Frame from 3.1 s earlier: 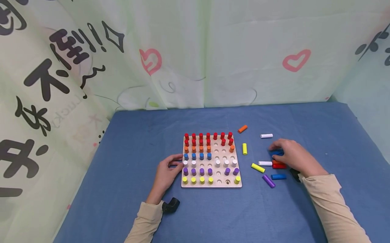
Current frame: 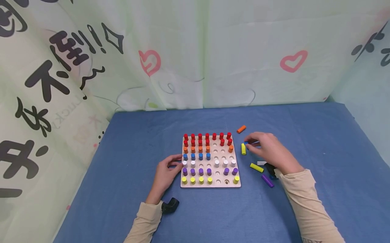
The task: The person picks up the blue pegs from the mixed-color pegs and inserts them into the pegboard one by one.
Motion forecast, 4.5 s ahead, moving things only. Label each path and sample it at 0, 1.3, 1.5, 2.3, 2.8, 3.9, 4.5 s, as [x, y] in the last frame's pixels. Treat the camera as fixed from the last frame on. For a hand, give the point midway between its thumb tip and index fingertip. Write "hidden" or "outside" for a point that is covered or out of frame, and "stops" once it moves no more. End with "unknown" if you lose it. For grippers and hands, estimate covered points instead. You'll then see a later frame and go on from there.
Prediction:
blue peg: [247, 143] [229, 144] [228, 145] [220, 148] [217, 149] [213, 154] [213, 154]
right hand: [249, 144] [231, 146] [229, 146] [223, 149] [220, 150] [216, 154] [216, 154]

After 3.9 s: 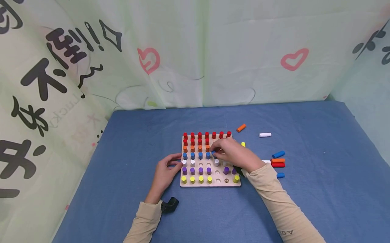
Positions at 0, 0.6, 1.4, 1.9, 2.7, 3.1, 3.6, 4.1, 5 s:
right hand: [216, 153] [216, 153] [220, 153] [218, 155] [221, 154] [229, 152] [237, 153] [246, 153] [260, 155]

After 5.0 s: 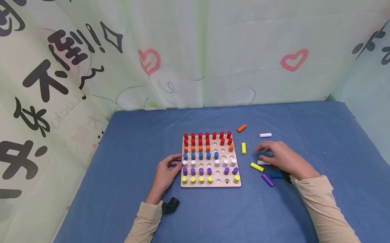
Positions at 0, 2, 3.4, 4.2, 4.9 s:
blue peg: hidden [279, 155] [269, 149] [260, 148] [251, 149]
right hand: [261, 155] [278, 157] [269, 151] [261, 151] [253, 151]

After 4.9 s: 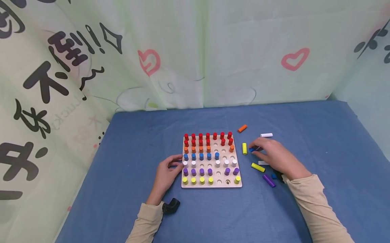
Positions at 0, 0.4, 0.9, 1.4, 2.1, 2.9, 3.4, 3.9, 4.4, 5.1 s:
blue peg: [252, 150] [248, 150] [243, 150] [238, 150] [233, 151] [225, 152] [223, 155] stops
right hand: [254, 152] [251, 151] [246, 151] [242, 151] [236, 152] [229, 154] [227, 156] [227, 157] [229, 156] [237, 154]

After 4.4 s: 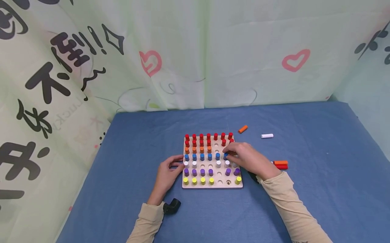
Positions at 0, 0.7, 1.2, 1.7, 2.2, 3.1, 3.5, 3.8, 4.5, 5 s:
blue peg: hidden hidden hidden [277, 177] [277, 177] [277, 177] [280, 176] [279, 176] [275, 172] [269, 167]
right hand: [229, 156] [238, 154] [249, 156] [258, 157] [265, 160] [276, 172] [279, 178] [279, 178] [276, 172] [270, 167]

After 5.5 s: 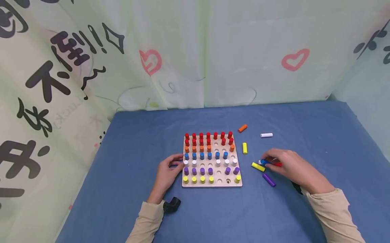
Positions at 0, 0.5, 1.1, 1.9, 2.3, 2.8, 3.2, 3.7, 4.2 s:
blue peg: [264, 162] [260, 158] [251, 155] [240, 153] [235, 154] stops
right hand: [267, 163] [262, 159] [253, 157] [242, 154] [239, 155] stops

